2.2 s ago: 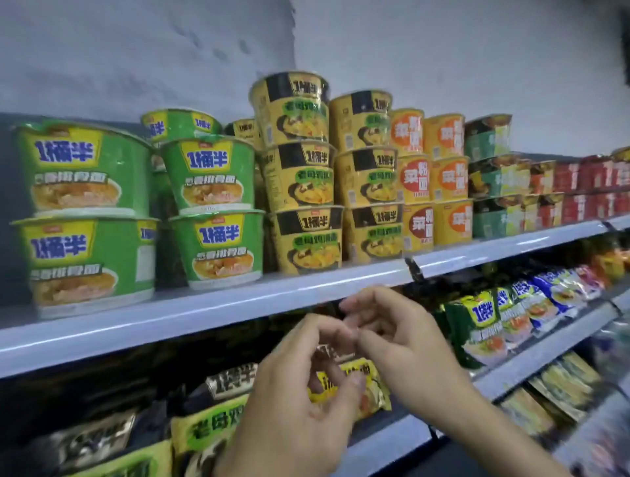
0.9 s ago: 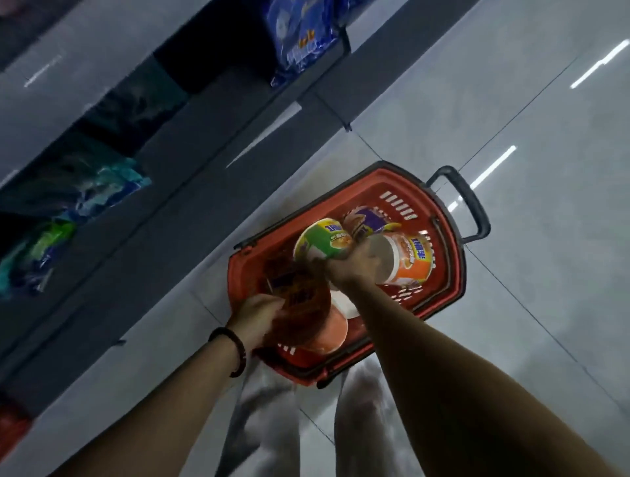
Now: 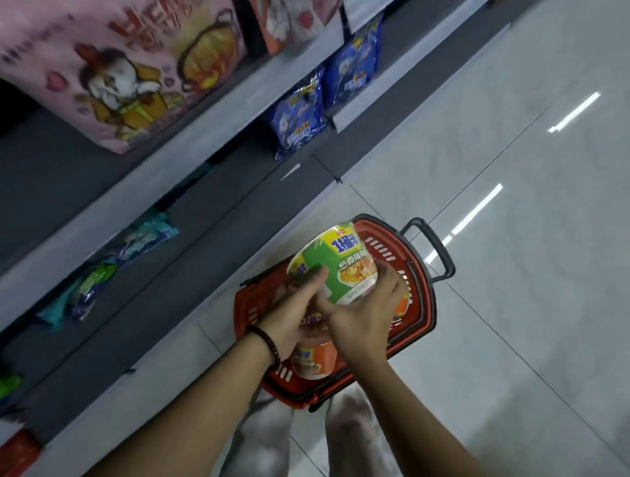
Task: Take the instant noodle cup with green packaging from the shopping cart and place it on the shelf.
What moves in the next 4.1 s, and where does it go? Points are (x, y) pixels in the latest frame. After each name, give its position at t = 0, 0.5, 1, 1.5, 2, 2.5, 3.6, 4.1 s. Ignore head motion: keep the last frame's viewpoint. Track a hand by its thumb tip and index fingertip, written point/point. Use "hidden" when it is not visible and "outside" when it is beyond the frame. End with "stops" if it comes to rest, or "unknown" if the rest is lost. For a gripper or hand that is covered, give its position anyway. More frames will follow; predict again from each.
green instant noodle cup: (335, 264) (469, 50) hidden hidden hidden hidden hidden hidden
left hand: (332, 268)/(325, 280) (445, 88)/(332, 140) unknown
right hand: (316, 288)/(370, 263) (587, 144)/(541, 123) unknown

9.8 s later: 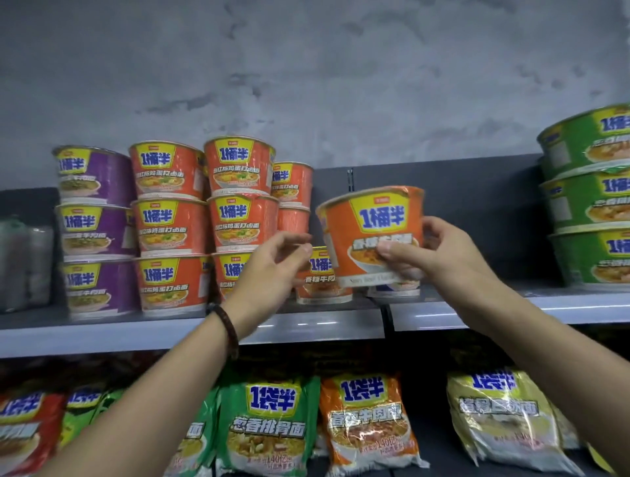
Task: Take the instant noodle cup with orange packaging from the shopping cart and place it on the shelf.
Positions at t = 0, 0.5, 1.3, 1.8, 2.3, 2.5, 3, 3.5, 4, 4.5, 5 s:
orange instant noodle cup: (374, 236) (324, 203) (315, 218) stops
left hand: (309, 248)/(311, 237) (305, 261)/(293, 228) (320, 262)/(299, 226) (368, 328)/(359, 309) outside outside outside unknown
right hand: (373, 254)/(391, 228) (311, 210)/(338, 202) (308, 229)/(334, 215) (357, 285)/(360, 286) outside outside unknown

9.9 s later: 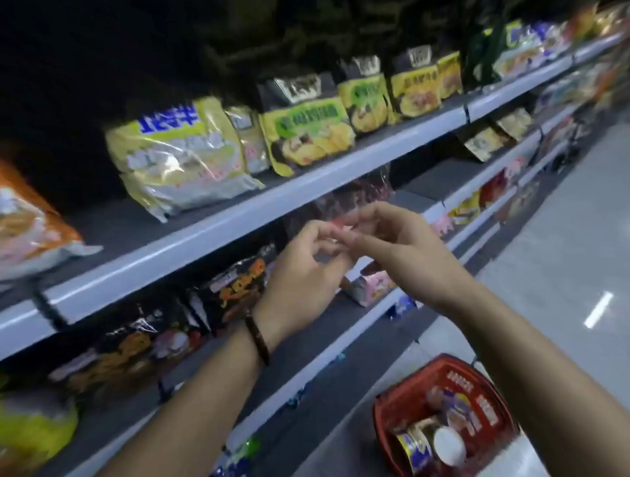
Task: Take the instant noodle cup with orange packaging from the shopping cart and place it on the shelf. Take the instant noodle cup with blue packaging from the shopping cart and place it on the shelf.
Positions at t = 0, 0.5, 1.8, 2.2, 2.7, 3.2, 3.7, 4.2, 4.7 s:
blue instant noodle cup: (414, 448) (414, 448) (423, 441) (439, 408) (460, 323) (494, 224) outside outside outside
left hand: (355, 252)/(348, 247) (438, 365)/(439, 363) (409, 427)/(414, 443) (442, 443)/(423, 409) (469, 336)/(426, 311) (495, 228)/(439, 204) (353, 20)/(328, 13) unknown
right hand: (342, 237)/(345, 230) (487, 376)/(488, 377) (415, 458)/(434, 444) (446, 406)/(455, 414) (484, 314)/(479, 330) (527, 219)/(477, 232) (456, 5)/(379, 48) outside outside

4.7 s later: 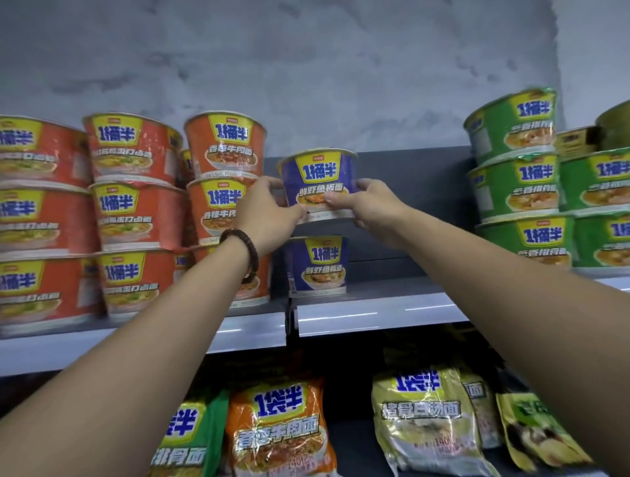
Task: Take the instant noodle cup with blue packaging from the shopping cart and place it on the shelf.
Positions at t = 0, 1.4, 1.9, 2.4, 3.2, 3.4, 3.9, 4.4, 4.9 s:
blue instant noodle cup: (319, 184) (316, 219) stops
left hand: (308, 203)/(285, 183) outside outside outside unknown
right hand: (318, 200)/(330, 195) (541, 436)/(543, 436) outside unknown

